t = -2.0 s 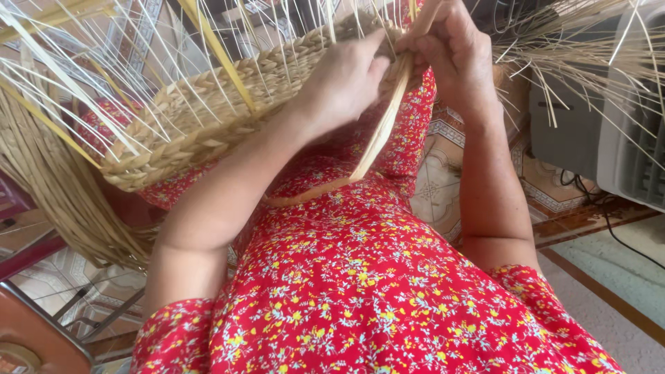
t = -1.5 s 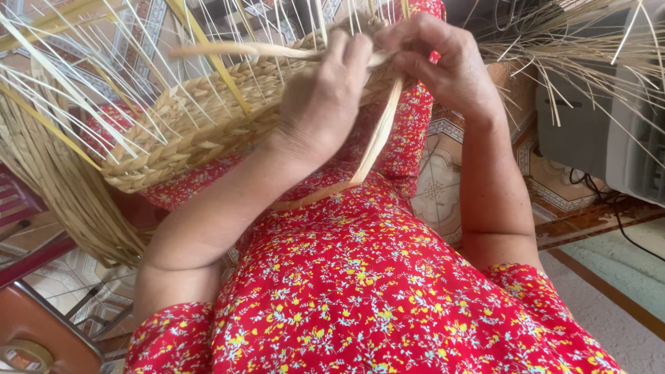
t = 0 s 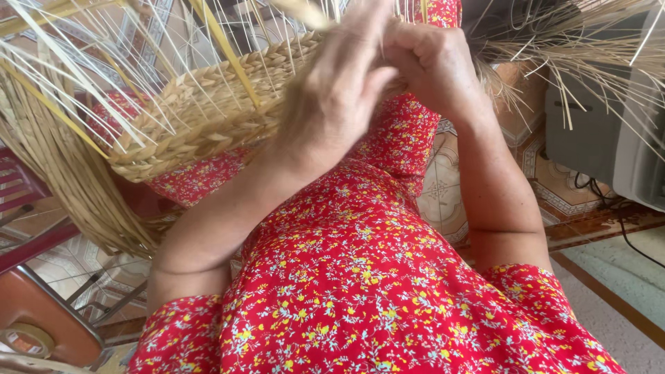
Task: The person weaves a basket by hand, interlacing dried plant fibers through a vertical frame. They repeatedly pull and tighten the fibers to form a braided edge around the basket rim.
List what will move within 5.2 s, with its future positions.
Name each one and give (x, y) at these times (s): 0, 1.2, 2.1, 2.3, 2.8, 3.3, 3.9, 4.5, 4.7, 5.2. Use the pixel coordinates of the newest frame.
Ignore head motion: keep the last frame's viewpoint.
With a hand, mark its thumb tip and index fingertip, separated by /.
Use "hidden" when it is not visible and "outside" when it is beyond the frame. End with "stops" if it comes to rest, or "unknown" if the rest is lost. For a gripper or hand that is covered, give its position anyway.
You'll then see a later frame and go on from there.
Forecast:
long dried fiber strand: (301, 10) hidden (265, 165) (204, 184) (220, 29) (209, 61) (194, 128) (199, 112) (190, 126) (184, 140)
short dried fiber strand: hidden (365, 27) (302, 105) (304, 103) (311, 99) (318, 95) (327, 129) (294, 41) (331, 37) (296, 103)
left hand: (389, 65)/(382, 19) (359, 30)/(369, 44) (247, 149)/(228, 142) (349, 163)/(343, 100) (354, 70)/(340, 61) (346, 12)/(356, 21) (318, 119)/(301, 84) (342, 63)/(333, 74) (341, 38)/(341, 48) (289, 101)/(291, 86)
right hand: (388, 55)/(385, 44) (386, 52)/(385, 44) (376, 50)/(383, 45) (387, 32)/(386, 32) (364, 58)/(370, 51) (379, 42)/(369, 32) (357, 51)/(358, 44) (336, 53)/(342, 50) (349, 52)/(350, 43) (340, 57)/(341, 54)

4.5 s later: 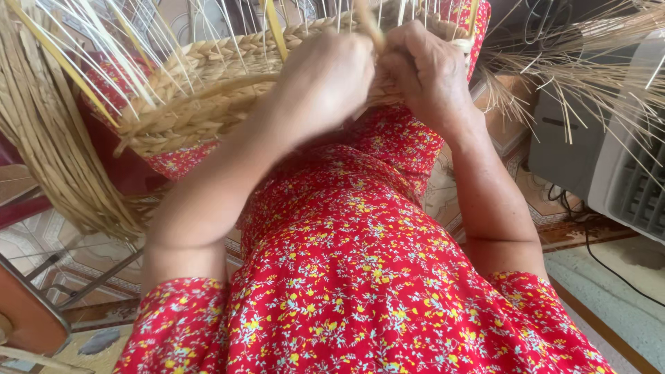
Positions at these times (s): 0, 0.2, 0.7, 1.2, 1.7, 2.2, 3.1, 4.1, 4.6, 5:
woven basket with upright stakes and frame: (286, 75) (284, 73) (285, 73) (287, 72) (284, 69) (287, 70) (293, 66) (270, 89) stops
long dried fiber strand: (223, 85) (211, 99) (206, 113) (168, 36) (338, 105) (195, 95) (170, 115) stops
short dried fiber strand: (367, 21) (408, 21) (350, 87) hidden hidden hidden (322, 44) (273, 80) stops
left hand: (380, 54)/(368, 65) (383, 28)/(381, 39) (318, 86)/(323, 71) (337, 65)/(321, 56) (354, 61)/(360, 56) (351, 122)/(334, 69) (355, 75)/(353, 76) (293, 171)/(301, 156) (298, 119)/(318, 121) (298, 140)/(301, 142)
right hand: (379, 43)/(386, 40) (390, 44)/(393, 35) (378, 48)/(380, 45) (362, 58)/(364, 51) (366, 55)/(360, 43) (366, 44)/(368, 37) (352, 53)/(350, 46) (508, 63)/(501, 59) unknown

